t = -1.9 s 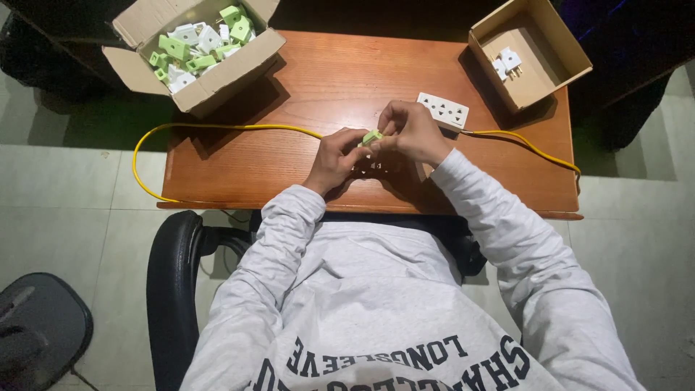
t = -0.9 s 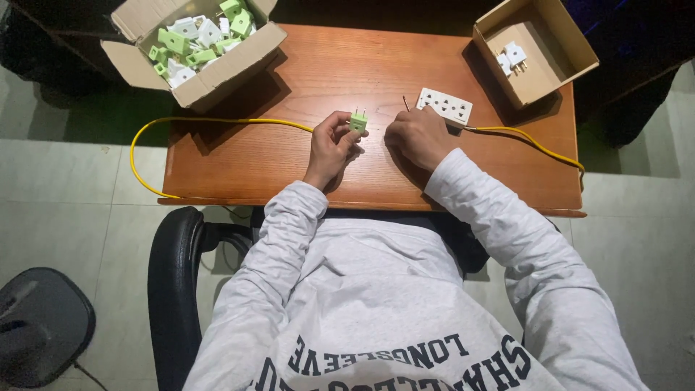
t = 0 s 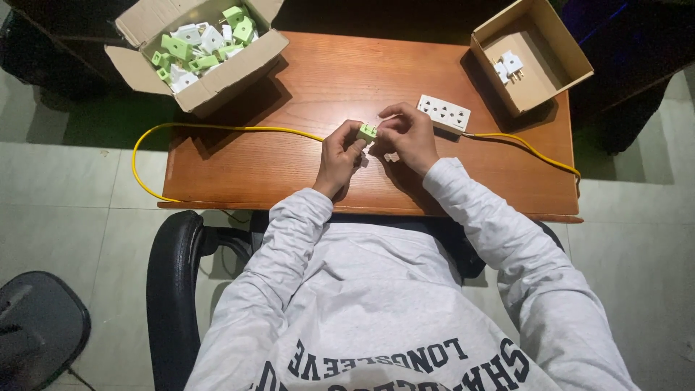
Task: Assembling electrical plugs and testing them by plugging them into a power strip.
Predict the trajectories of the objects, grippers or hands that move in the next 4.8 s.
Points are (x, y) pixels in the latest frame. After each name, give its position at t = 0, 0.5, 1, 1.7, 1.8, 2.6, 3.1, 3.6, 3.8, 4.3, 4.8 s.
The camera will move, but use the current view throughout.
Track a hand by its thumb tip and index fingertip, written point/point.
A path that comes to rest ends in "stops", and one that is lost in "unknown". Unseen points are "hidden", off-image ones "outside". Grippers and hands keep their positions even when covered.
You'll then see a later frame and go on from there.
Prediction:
yellow and red screwdriver: hidden hidden hidden (403, 143) (406, 151) (395, 134) (395, 138) (389, 140) (389, 139) (389, 135) (390, 133)
left hand: (366, 142)/(371, 133) (367, 138)/(365, 126) (367, 137)/(364, 129) (362, 131)/(363, 129) (362, 132)/(362, 128) (365, 128)/(367, 122) (366, 133)/(367, 128) (369, 132)/(367, 128) stops
right hand: (375, 133)/(378, 114) (379, 129)/(377, 107) (377, 136)/(375, 105) (412, 160)/(406, 143) (419, 153)/(416, 138) (403, 139)/(398, 137) (398, 145)/(395, 141) (396, 149)/(396, 152) (387, 146)/(396, 146) (387, 139)/(396, 134) (392, 135)/(399, 137)

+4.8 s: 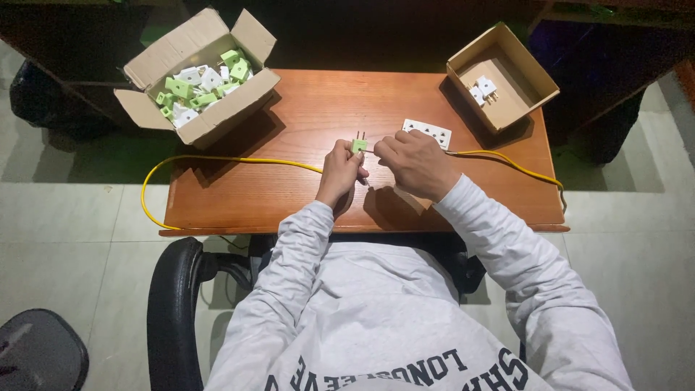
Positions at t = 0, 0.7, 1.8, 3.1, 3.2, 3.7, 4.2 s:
right hand: (378, 155)/(386, 157) (374, 152)/(387, 152) (377, 158)/(386, 136) (384, 154)/(389, 142) (381, 154)/(391, 149) (382, 156)/(393, 145) (384, 152)/(398, 151)

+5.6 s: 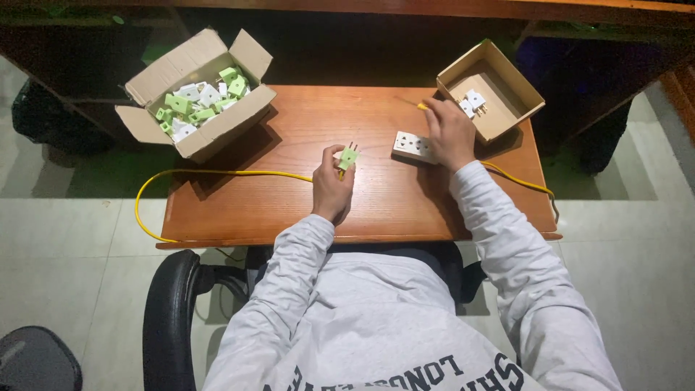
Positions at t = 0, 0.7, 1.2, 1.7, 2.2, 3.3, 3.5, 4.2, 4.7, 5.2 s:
yellow and red screwdriver: (419, 105) (407, 113) (401, 118) stops
white power strip: (417, 148) (417, 148) (415, 150) (364, 166) stops
left hand: (353, 168)/(344, 148) (342, 175)/(335, 157) (343, 174)/(340, 156) (342, 172)/(343, 155) (338, 163)/(341, 152) (347, 171)/(355, 156) (336, 180)/(330, 172) (348, 178)/(343, 153) stops
right hand: (426, 109)/(424, 102) (418, 126)/(419, 117) (432, 172)/(432, 142) (375, 185)/(370, 153) (374, 184)/(371, 150) (375, 180)/(373, 146) (375, 180)/(373, 147) (379, 178)/(378, 145) stops

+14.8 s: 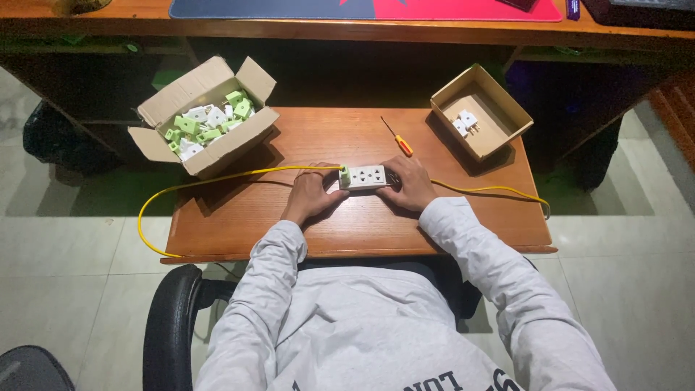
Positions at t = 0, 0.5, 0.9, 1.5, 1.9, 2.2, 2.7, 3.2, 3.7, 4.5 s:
green plug with yellow cord: (344, 176) (344, 176) (344, 176) (344, 176) (344, 176) (344, 176) (343, 171) (346, 169) (362, 161) (362, 171)
left hand: (343, 196)/(339, 172) (344, 196)/(340, 170) (344, 196)/(340, 171) (345, 194)/(340, 169) (343, 195)/(340, 170) (343, 196)/(341, 171) (350, 184)/(346, 156) (352, 175)/(350, 162) (366, 167)/(365, 155) (366, 189)/(364, 162)

